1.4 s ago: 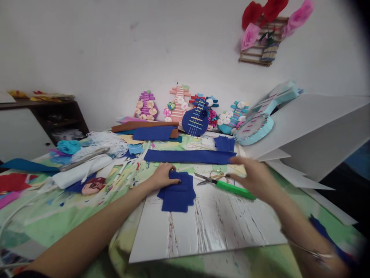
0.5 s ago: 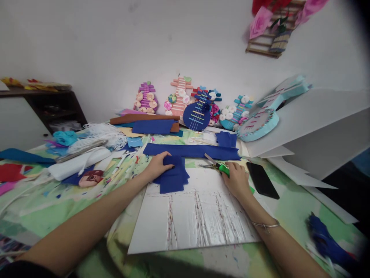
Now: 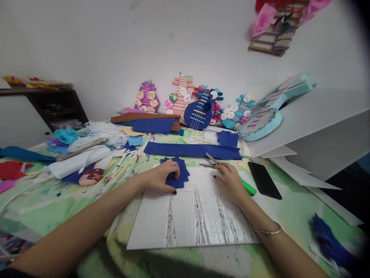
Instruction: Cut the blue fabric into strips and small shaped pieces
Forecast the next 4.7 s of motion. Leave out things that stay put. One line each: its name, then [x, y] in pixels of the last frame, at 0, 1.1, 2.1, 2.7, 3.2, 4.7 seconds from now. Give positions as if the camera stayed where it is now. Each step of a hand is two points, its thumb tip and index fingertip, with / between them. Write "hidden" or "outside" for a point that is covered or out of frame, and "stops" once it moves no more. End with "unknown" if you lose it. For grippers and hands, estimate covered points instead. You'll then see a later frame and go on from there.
single blue fabric square: hidden [178, 174] [191, 187] [195, 183] [192, 187] [189, 191]
left hand: [176, 189]/[176, 179] [176, 180]/[178, 180] [194, 208]/[197, 192] [185, 195]/[192, 196] [185, 199]/[191, 202] [181, 199]/[187, 200]
right hand: [217, 175]/[214, 167] [209, 183]/[204, 174] [209, 194]/[201, 194] [210, 193]/[201, 192] [208, 196]/[200, 198] [200, 194]/[193, 197]

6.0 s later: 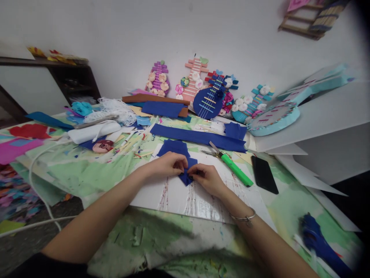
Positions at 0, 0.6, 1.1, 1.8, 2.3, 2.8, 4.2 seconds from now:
left hand: [181, 172]/[187, 171] [180, 174]/[186, 172] [179, 174]/[186, 172] [181, 174]/[186, 173] [180, 190]/[186, 186] [180, 195]/[187, 185] [187, 203]/[191, 183]

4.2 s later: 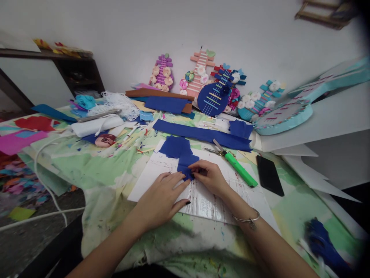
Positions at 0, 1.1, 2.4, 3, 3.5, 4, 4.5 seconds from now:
single blue fabric square: [186, 166] [187, 166] [180, 170] stops
left hand: [188, 201]/[193, 181] [188, 199]/[193, 183] [180, 201]/[185, 186] [180, 201]/[185, 185] [180, 201]/[185, 185] [180, 200]/[185, 187] [171, 188]/[178, 178]
right hand: [197, 174]/[188, 168] [196, 176]/[188, 168] [189, 180]/[193, 180] [190, 180]/[191, 180] [195, 177]/[193, 174] [191, 179]/[192, 175] [193, 180]/[187, 181]

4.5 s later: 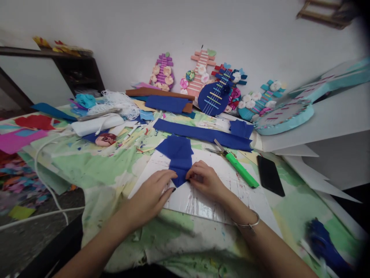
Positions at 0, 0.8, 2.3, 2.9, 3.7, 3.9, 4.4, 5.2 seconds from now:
left hand: [172, 188]/[179, 178] [172, 174]/[180, 171] [173, 174]/[181, 171] [173, 174]/[181, 171] [171, 175]/[181, 169] [171, 174]/[180, 169] [174, 178]/[183, 166] [172, 194]/[180, 195]
right hand: [193, 180]/[188, 181] [191, 186]/[178, 188] [191, 190]/[177, 192] [191, 191]/[178, 192] [194, 193]/[176, 193] [194, 194]/[177, 195] [194, 195]/[179, 195] [198, 191]/[189, 196]

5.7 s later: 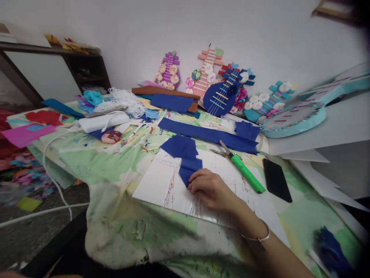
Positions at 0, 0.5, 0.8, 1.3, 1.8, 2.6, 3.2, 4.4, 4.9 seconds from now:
right hand: [203, 192]/[193, 198] [204, 194]/[192, 201] [205, 195]/[194, 202] [203, 189]/[192, 193] [196, 182]/[195, 183] [202, 176]/[199, 175] [197, 183]/[192, 178] [200, 188]/[192, 189] [198, 182]/[190, 183]

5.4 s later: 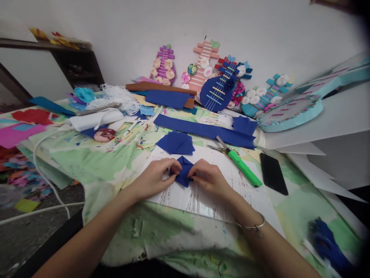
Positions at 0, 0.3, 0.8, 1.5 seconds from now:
right hand: [194, 177]/[189, 178] [195, 191]/[191, 196] [189, 180]/[184, 181] [189, 182]/[185, 179]

